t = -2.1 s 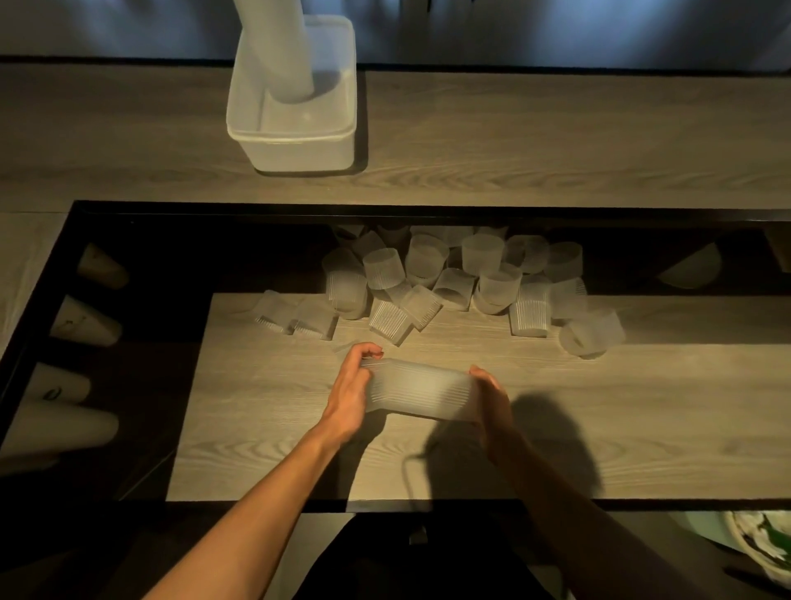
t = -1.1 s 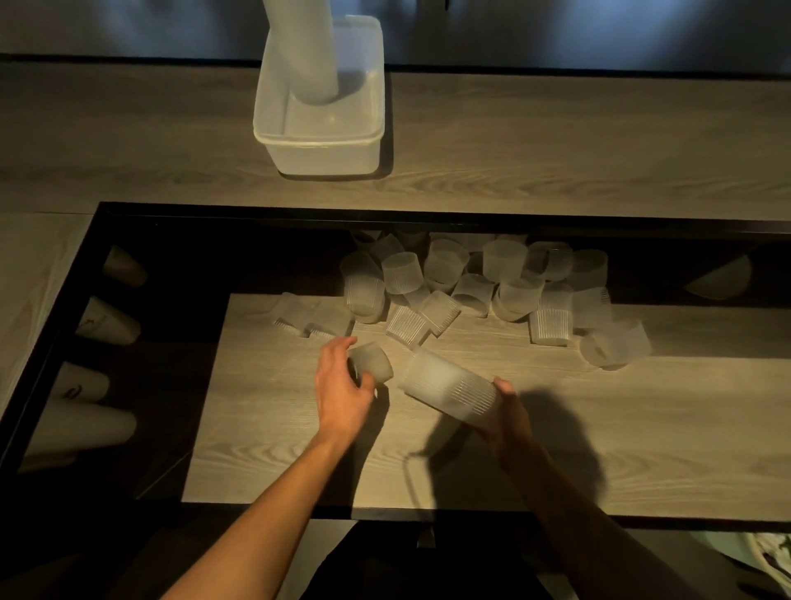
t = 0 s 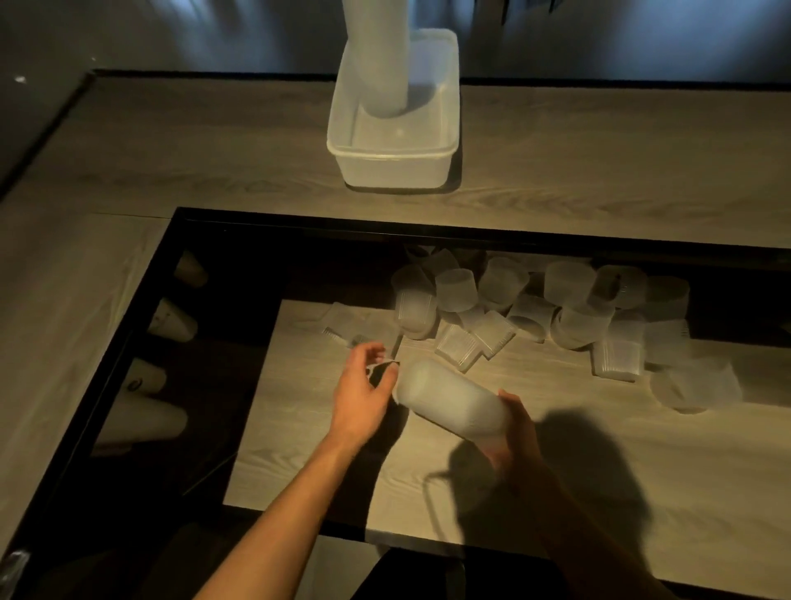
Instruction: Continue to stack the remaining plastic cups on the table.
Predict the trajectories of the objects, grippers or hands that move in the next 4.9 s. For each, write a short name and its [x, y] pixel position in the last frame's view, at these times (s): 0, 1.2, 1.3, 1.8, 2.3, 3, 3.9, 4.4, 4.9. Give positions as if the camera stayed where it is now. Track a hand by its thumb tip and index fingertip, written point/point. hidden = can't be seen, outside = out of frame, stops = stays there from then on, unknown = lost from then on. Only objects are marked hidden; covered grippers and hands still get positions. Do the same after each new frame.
tall stack of translucent ribbed cups: [454, 401] [438, 402] [439, 403] [426, 406] [435, 396] [440, 397] [531, 408] [528, 409] [498, 398]
translucent ribbed plastic cup: [381, 343] [384, 394] [383, 397] hidden hidden hidden hidden hidden hidden
translucent ribbed plastic cup: [345, 323] [345, 323] [345, 323] [345, 323] [339, 325] [375, 390] hidden hidden hidden
translucent ribbed plastic cup: [459, 348] [459, 348] [459, 348] [459, 348] [459, 348] [459, 348] [459, 350] [435, 377] [435, 376]
left hand: [395, 362]/[388, 342] [375, 394]/[382, 367] [372, 396]/[381, 369] [371, 395]/[385, 369] [359, 333]/[311, 309] [369, 385]/[376, 359] [468, 364]/[474, 326] [457, 375]/[432, 363] [453, 365]/[438, 354]
right hand: [495, 389]/[469, 399] [489, 377]/[477, 386] [488, 383]/[477, 389] [477, 383]/[465, 394] [466, 393]/[471, 383] [489, 375]/[479, 379] [593, 401]/[573, 399] [585, 402]/[568, 401] [560, 390]/[544, 392]

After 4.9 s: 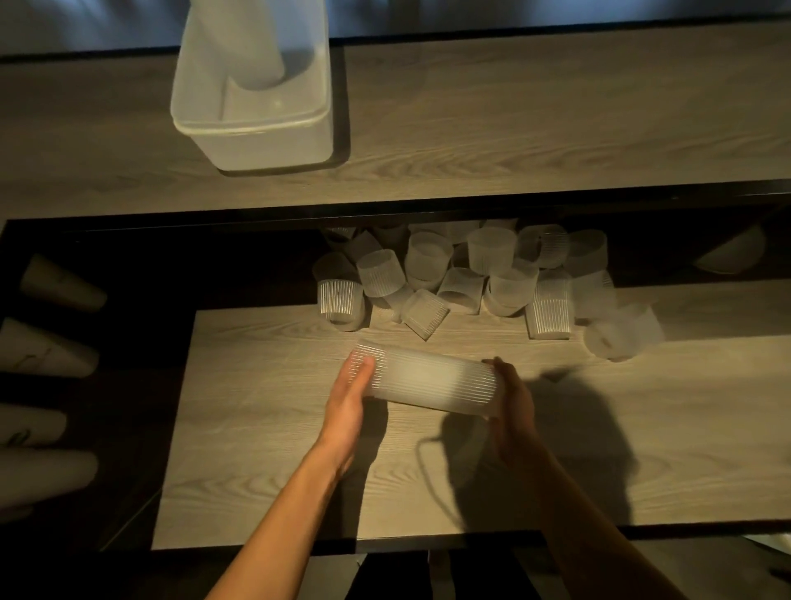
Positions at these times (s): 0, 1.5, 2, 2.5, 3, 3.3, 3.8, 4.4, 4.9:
tall stack of translucent ribbed cups: [433, 381] [502, 359] [487, 366] [467, 361] [431, 356] [416, 367] [402, 368] [409, 369] [435, 368]
translucent ribbed plastic cup: [424, 313] [416, 330] [425, 350] hidden hidden hidden hidden hidden hidden
translucent ribbed plastic cup: [341, 299] [341, 299] [341, 299] [340, 300] [339, 319] [333, 350] [332, 351] hidden hidden
left hand: [375, 356]/[366, 345] [427, 325]/[396, 299] [431, 328]/[426, 330] [372, 313]/[346, 293] [347, 332]/[316, 298] [335, 363]/[309, 337] [334, 343]/[331, 338] [336, 348]/[348, 352] [365, 347]/[352, 326]
right hand: [494, 362]/[480, 366] [550, 359]/[543, 356] [546, 352]/[535, 355] [526, 345]/[513, 346] [478, 341]/[471, 345] [466, 354]/[461, 356] [458, 356]/[453, 358] [463, 355]/[459, 359] [494, 363]/[481, 365]

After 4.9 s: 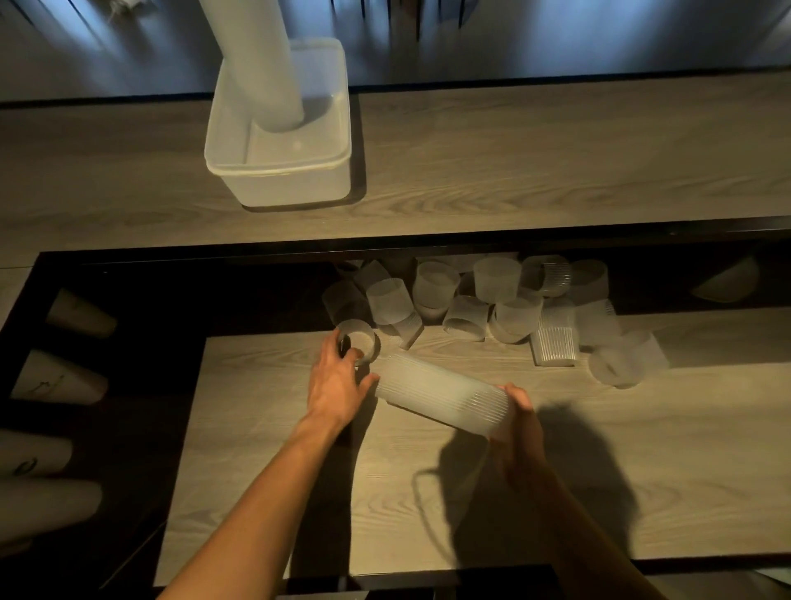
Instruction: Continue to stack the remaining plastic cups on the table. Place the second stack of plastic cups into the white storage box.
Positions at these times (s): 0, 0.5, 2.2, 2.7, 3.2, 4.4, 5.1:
tall stack of translucent ribbed cups: [445, 395] [427, 394] [473, 379] [464, 378] [433, 379] [361, 304] [231, 100]
translucent ribbed plastic cup: [357, 343] [360, 375] hidden hidden hidden hidden hidden
translucent ribbed plastic cup: [389, 301] [389, 301] hidden [380, 349] [360, 361] hidden hidden
left hand: [376, 374]/[362, 352] [358, 382]/[362, 392] [420, 320]/[398, 356] [381, 346]/[380, 352] [357, 357]/[356, 333] [310, 251]/[272, 220] [256, 95]/outside
right hand: [504, 390]/[490, 392] [488, 377]/[480, 380] [535, 374]/[519, 373] [529, 372]/[515, 371] [489, 366]/[483, 366] [408, 352]/[404, 302] [257, 187]/[276, 103]

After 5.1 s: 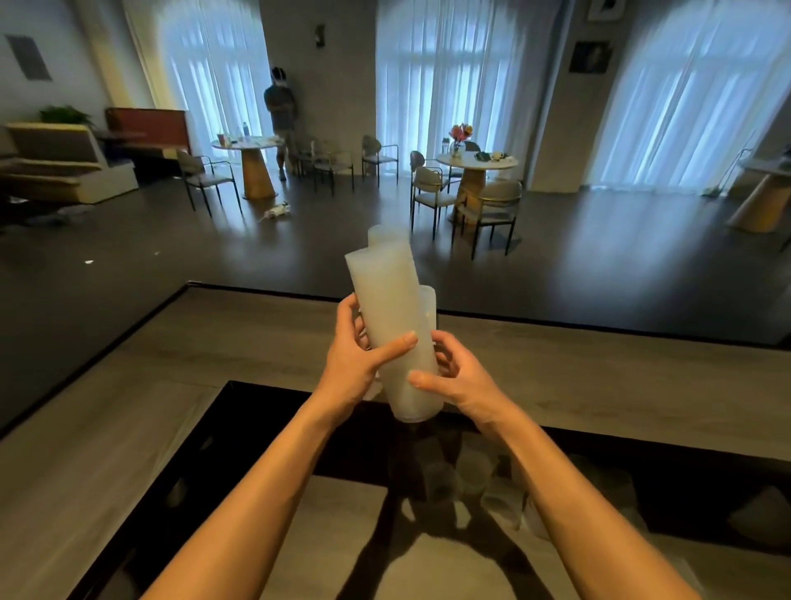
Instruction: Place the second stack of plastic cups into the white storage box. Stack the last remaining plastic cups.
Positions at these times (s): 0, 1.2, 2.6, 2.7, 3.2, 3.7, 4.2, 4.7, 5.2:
tall stack of translucent ribbed cups: [395, 332] [419, 286] [414, 294] stops
short stack of translucent ribbed cups: [588, 544] [588, 544] [588, 544] [588, 544] [588, 544] [586, 533] [584, 558] [572, 593] [562, 582]
translucent ribbed plastic cup: [549, 502] [549, 502] [549, 502] [549, 502] [549, 502] [550, 497] [541, 512] [547, 565] hidden
left hand: [419, 341]/[371, 292] [406, 327]/[392, 304] [515, 472]/[508, 449] [531, 499]/[523, 476] [591, 544]/[568, 535] [572, 512]/[557, 481] [558, 522]/[553, 524] [548, 558]/[541, 582] [557, 545]/[542, 539]
right hand: [405, 375]/[414, 335] [397, 307]/[431, 272] [548, 464]/[549, 452] [566, 491]/[568, 479] [613, 559]/[624, 547] [587, 540]/[614, 541] [596, 567]/[610, 550] [590, 569]/[574, 562] [591, 559]/[569, 560]

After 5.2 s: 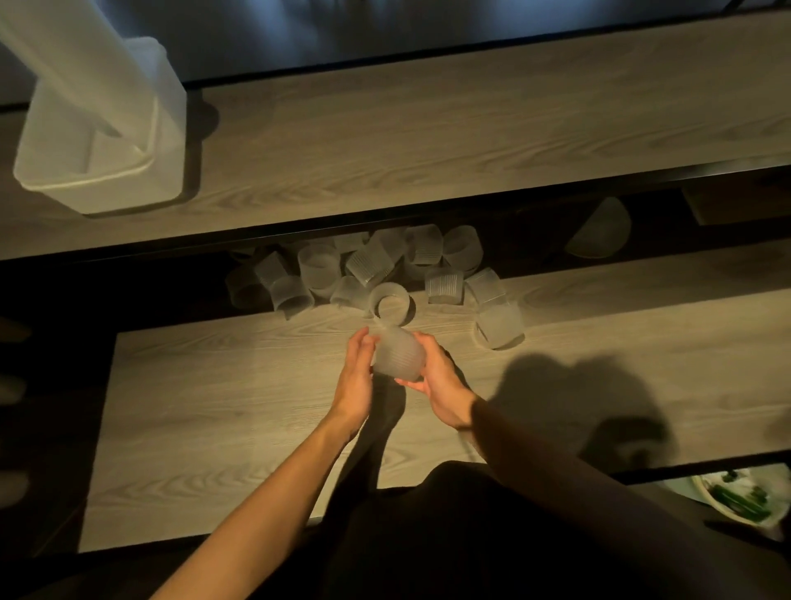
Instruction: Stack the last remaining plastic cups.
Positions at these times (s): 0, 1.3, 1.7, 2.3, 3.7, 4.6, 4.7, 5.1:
short stack of translucent ribbed cups: [399, 354] [429, 348] [430, 348] [442, 342] [458, 357] [529, 356] [523, 354] [501, 350]
translucent ribbed plastic cup: [391, 304] [410, 342] hidden hidden hidden hidden hidden hidden
translucent ribbed plastic cup: [445, 288] [445, 288] [445, 288] [446, 287] [445, 350] hidden hidden hidden
translucent ribbed plastic cup: [501, 323] [501, 323] [501, 323] [501, 323] [501, 323] [488, 327] [490, 336] hidden
left hand: [371, 334]/[373, 328] [401, 337]/[408, 331] [421, 325]/[413, 311] [455, 274]/[430, 292] [453, 338]/[434, 322] [502, 315]/[495, 327] [499, 326]/[491, 332] [500, 320]/[495, 320]
right hand: [414, 332]/[402, 337] [442, 321]/[434, 330] [439, 321]/[428, 329] [462, 317]/[450, 328] [478, 334]/[467, 333] [557, 340]/[542, 346] [548, 334]/[533, 341] [529, 330]/[515, 332]

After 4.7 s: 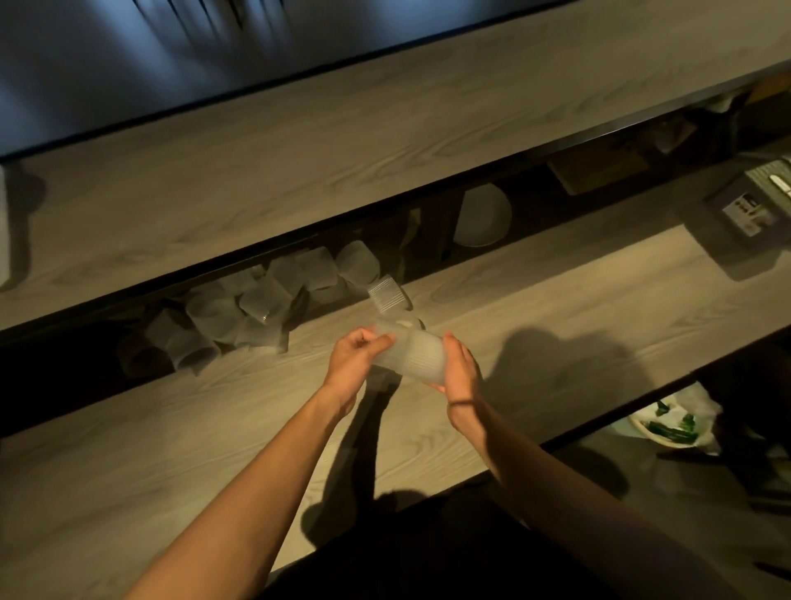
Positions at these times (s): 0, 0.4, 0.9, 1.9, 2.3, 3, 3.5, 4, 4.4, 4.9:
short stack of translucent ribbed cups: [424, 356] [399, 359] [433, 352] [405, 347] [430, 347] [459, 358] [391, 340] [346, 353] [323, 363] [307, 378]
translucent ribbed plastic cup: [409, 325] [409, 325] [405, 325] [371, 347] [408, 345] hidden hidden hidden hidden hidden
translucent ribbed plastic cup: [389, 296] [389, 296] [389, 296] [389, 296] [389, 296] [442, 319] [360, 338] [316, 360] [297, 372] hidden
left hand: [390, 337]/[386, 344] [383, 332]/[388, 330] [412, 341]/[389, 302] [372, 347]/[363, 332] [401, 323]/[395, 323] [453, 312]/[429, 295] [362, 328]/[355, 325] [316, 358]/[303, 343] [292, 373]/[286, 347] [279, 372]/[286, 358]
right hand: [440, 331]/[433, 340] [421, 333]/[413, 336] [455, 330]/[443, 338] [423, 325]/[417, 326] [454, 329]/[447, 330] [482, 341]/[475, 341] [414, 321]/[407, 324] [367, 325]/[360, 327] [347, 335]/[342, 332] [326, 354]/[320, 349]

